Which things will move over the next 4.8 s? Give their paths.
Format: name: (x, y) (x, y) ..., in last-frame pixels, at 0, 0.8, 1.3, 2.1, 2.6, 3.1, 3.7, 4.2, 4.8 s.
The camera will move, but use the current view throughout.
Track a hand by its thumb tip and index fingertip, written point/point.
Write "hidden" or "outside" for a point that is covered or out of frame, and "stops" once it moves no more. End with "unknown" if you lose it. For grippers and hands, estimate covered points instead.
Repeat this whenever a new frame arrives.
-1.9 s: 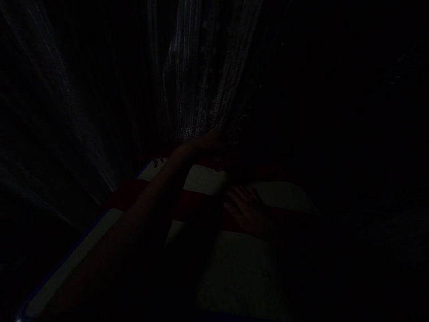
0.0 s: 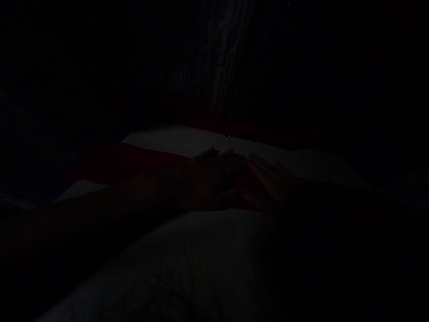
left hand: (247, 195)/(249, 163) (253, 211)/(248, 164) (253, 216)/(246, 164) (250, 213)/(245, 165) stops
right hand: (246, 189)/(247, 160) (253, 184)/(249, 155) (247, 187)/(247, 156) (247, 188)/(245, 156) (246, 187)/(246, 156) (245, 186)/(245, 157) (243, 187)/(245, 156) (239, 186)/(241, 156) (240, 184)/(242, 153)

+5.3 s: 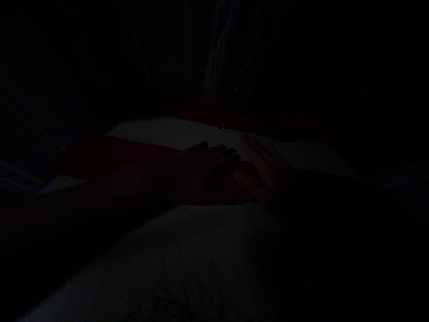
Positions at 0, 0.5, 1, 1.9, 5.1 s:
left hand: (244, 203)/(239, 156) (243, 203)/(239, 155) (243, 202)/(239, 154) (243, 202)/(240, 155) (244, 190)/(248, 159)

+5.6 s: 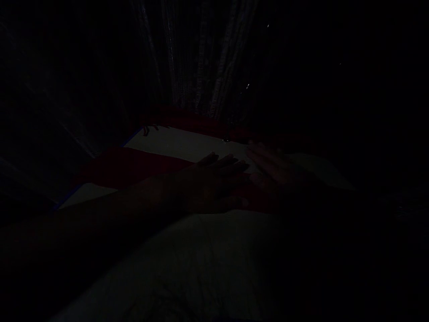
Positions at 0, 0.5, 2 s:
right hand: (253, 175)/(244, 152) (242, 191)/(243, 163) (244, 198)/(246, 167)

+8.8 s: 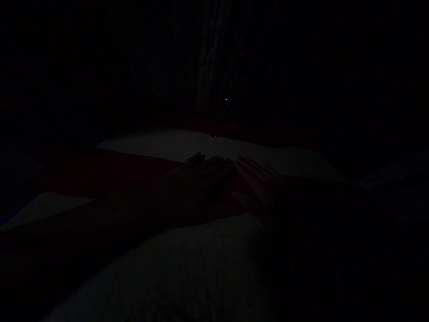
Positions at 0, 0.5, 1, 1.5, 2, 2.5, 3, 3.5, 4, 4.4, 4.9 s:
right hand: (233, 190)/(234, 163) (234, 190)/(232, 164) (233, 191)/(232, 166) (232, 192)/(233, 165) (233, 189)/(233, 159) (239, 185)/(237, 156) (237, 185)/(237, 157) (239, 183)/(238, 154) (240, 180)/(240, 149) (237, 188)/(236, 157) (239, 186)/(236, 158)

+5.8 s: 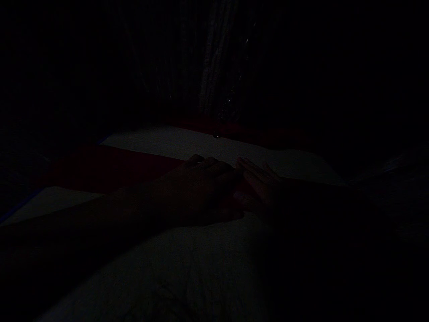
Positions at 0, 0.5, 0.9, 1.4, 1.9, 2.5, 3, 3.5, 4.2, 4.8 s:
right hand: (239, 189)/(235, 163) (253, 171)/(254, 174) (243, 183)/(234, 164) (241, 188)/(237, 163) (242, 190)/(237, 164) (241, 192)/(238, 166) (242, 193)/(239, 166) (246, 188)/(233, 168) (245, 194)/(239, 187) (240, 196)/(238, 167)

